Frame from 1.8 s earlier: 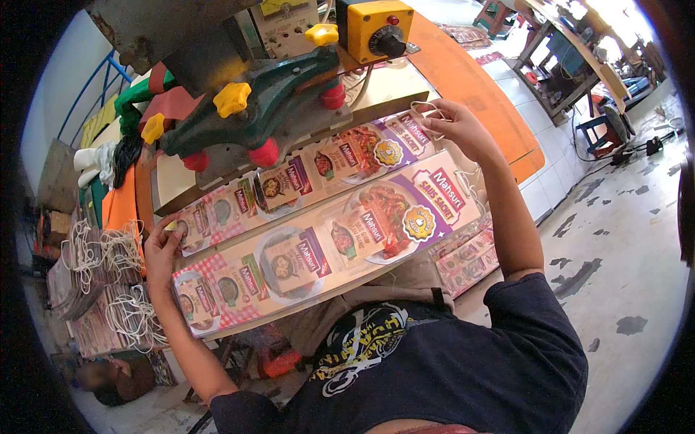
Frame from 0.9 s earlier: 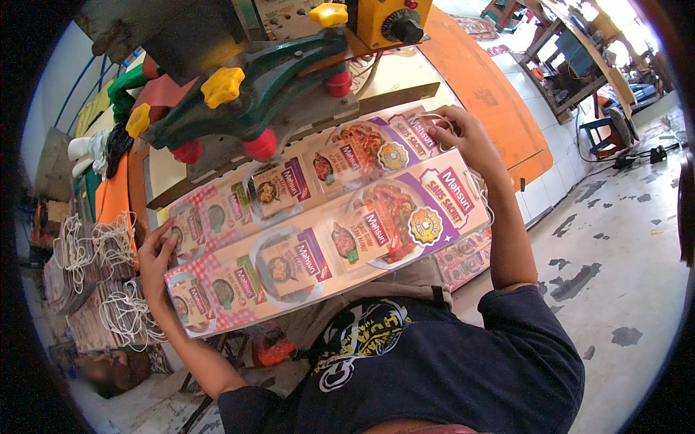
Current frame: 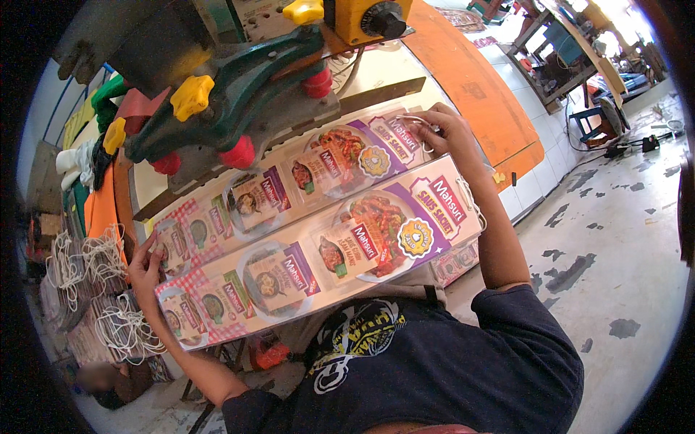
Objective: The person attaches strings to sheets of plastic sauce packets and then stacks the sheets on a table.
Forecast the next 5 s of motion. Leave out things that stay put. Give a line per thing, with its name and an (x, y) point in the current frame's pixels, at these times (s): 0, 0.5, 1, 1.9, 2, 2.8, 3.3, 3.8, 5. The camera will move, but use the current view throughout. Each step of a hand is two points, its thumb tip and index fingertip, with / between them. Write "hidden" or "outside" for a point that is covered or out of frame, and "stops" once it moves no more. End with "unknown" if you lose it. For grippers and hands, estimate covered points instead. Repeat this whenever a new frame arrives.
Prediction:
left hand: (158, 249)/(151, 233) (158, 249)/(153, 232) (165, 245)/(160, 230) (168, 241)/(162, 224) (168, 241)/(163, 225) (160, 243)/(156, 227) (159, 245)/(154, 229) (160, 243)/(157, 229) (149, 299)/(158, 273)
right hand: (415, 130)/(413, 118) (418, 129)/(414, 117) (422, 124)/(417, 116) (423, 120)/(418, 112) (422, 122)/(418, 115) (418, 131)/(414, 116) (416, 130)/(410, 117) (417, 129)/(413, 115) (455, 144)/(443, 144)

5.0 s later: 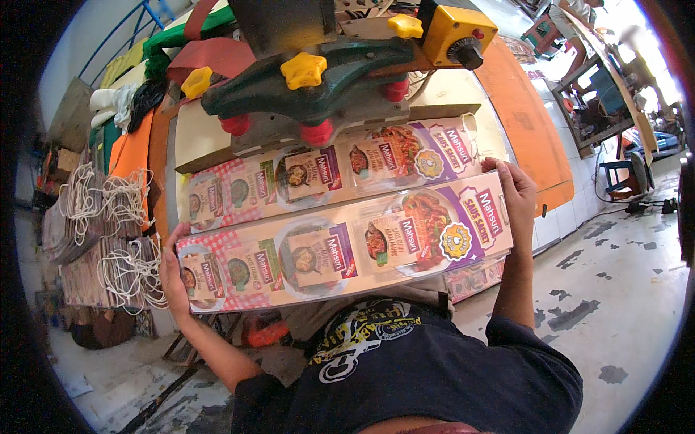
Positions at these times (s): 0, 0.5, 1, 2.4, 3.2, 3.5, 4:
printed sauce packet sheet with string loop: (337, 168) (337, 168) (337, 168) (334, 167) (335, 166) (345, 170) (381, 186)
left hand: (166, 250)/(180, 228) (169, 254)/(180, 229) (170, 254)/(181, 231) (184, 212)/(186, 196) (183, 197)/(182, 182) (181, 201)/(175, 182) (177, 266)/(176, 237)
right hand: (501, 164)/(489, 162) (501, 163)/(488, 163) (499, 164)/(487, 164) (476, 145)/(468, 136) (480, 134)/(472, 124) (497, 139)/(491, 122) (556, 152)/(560, 129)

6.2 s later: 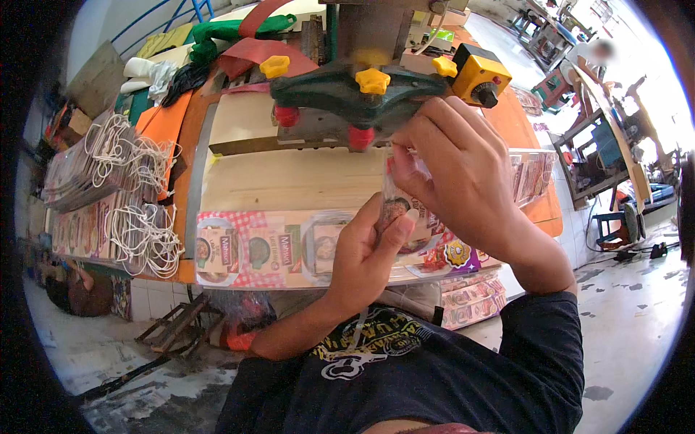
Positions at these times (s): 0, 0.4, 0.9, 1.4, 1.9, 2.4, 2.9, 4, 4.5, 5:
printed sauce packet sheet with string loop: (462, 193) (477, 189) (442, 187) (346, 241) (368, 234) (403, 221) (375, 231) (346, 189) (372, 238) (383, 298)
left hand: (408, 220)/(410, 196) (402, 228)/(406, 205) (290, 245)/(281, 215) (143, 248)/(141, 228) (150, 232)/(151, 208) (165, 242)/(162, 214) (156, 252)/(152, 232) (158, 240)/(163, 217) (163, 248)/(158, 229) (175, 243)/(178, 224)
right hand: (410, 156)/(412, 145) (457, 110)/(456, 112) (526, 145)/(525, 136) (614, 170)/(616, 171) (523, 162)/(514, 148) (458, 172)/(457, 171) (542, 122)/(549, 129) (573, 179)/(556, 176) (538, 192)/(517, 192) (508, 203)/(480, 218)

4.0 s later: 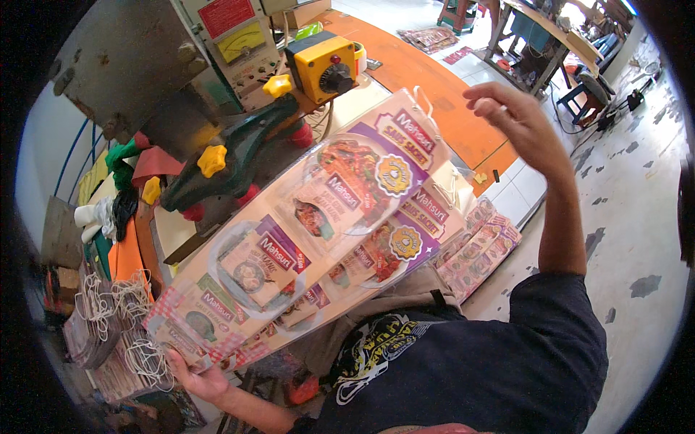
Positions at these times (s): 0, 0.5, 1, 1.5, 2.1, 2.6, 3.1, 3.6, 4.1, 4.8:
printed sauce packet sheet with string loop: (293, 230) (308, 280) (335, 334) (371, 316) (356, 332) (369, 349) (380, 350) (378, 351) (379, 362) (359, 353)
left hand: (170, 355)/(165, 335) (177, 360)/(167, 346) (173, 358)/(168, 343) (348, 311)/(326, 286) (351, 342)/(337, 333) (365, 368)/(348, 357) (374, 370)/(359, 357) (375, 371)/(355, 360) (371, 400)/(352, 388) (336, 398)/(322, 386)
right hand: (486, 101)/(470, 106) (454, 139)/(434, 151) (417, 178)/(400, 207) (368, 289)/(365, 284) (377, 336)/(378, 316) (392, 361)/(376, 340) (392, 348)/(378, 336) (391, 351)/(381, 338) (402, 356)/(387, 347) (403, 338)/(383, 334)

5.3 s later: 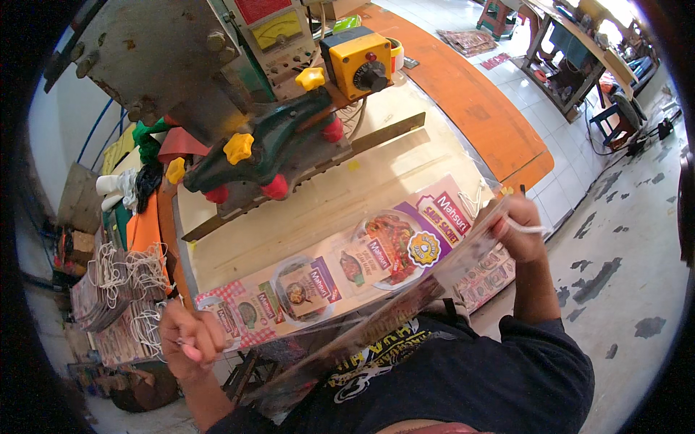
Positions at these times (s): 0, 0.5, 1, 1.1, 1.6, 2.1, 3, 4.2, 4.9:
printed sauce packet sheet with string loop: (391, 320) (458, 268) (421, 210) (401, 214) (332, 268) (335, 269) (328, 271) hidden hidden
stack of printed sauce packet sheets: (337, 275) (337, 275) (337, 275) (337, 275) (337, 275) (337, 275) (349, 295) (316, 208) (340, 198)
left hand: (197, 354)/(190, 341) (95, 348)/(91, 331) (171, 398)/(178, 390) (178, 386)/(181, 374) (189, 329)/(196, 318) (207, 325)/(196, 315) (197, 314)/(194, 306) (161, 310)/(166, 280) (162, 297)/(168, 277)
right hand: (495, 228)/(485, 230) (584, 157)/(575, 147) (537, 148)/(520, 142) (526, 146)/(511, 142) (489, 159)/(475, 156) (472, 189)/(478, 172) (452, 217)/(463, 215) (446, 194)/(448, 141) (464, 185)/(476, 157)

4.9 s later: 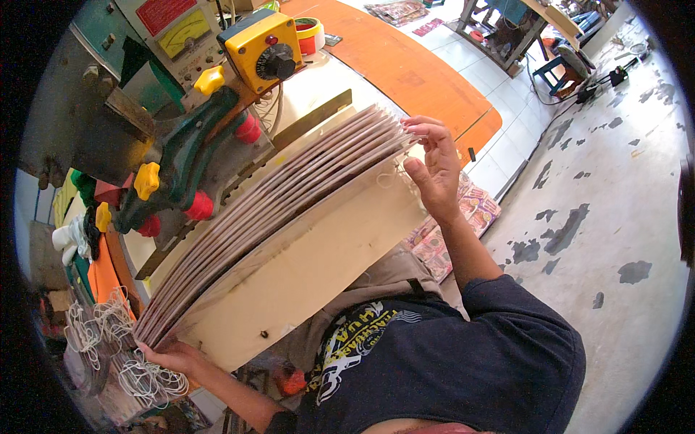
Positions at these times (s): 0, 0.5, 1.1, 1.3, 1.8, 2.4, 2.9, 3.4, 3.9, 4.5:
stack of printed sauce packet sheets: (261, 212) (261, 210) (263, 211) (263, 213) (261, 216) (264, 222) (265, 223) (264, 223) (255, 236) (243, 230)
left hand: (136, 344)/(136, 321) (138, 346)/(137, 322) (139, 347)/(135, 323) (139, 347)/(134, 323) (139, 348)/(134, 324) (140, 351)/(136, 327) (140, 350)/(135, 328) (141, 351)/(137, 328) (145, 351)/(141, 328) (159, 338)/(166, 322)
right hand: (405, 162)/(415, 128) (399, 165)/(419, 139) (402, 169)/(422, 137) (402, 170)/(420, 128) (402, 169)/(418, 134) (399, 172)/(410, 127) (407, 166)/(410, 122) (403, 162)/(402, 123) (400, 157)/(396, 104) (400, 143)/(399, 127)

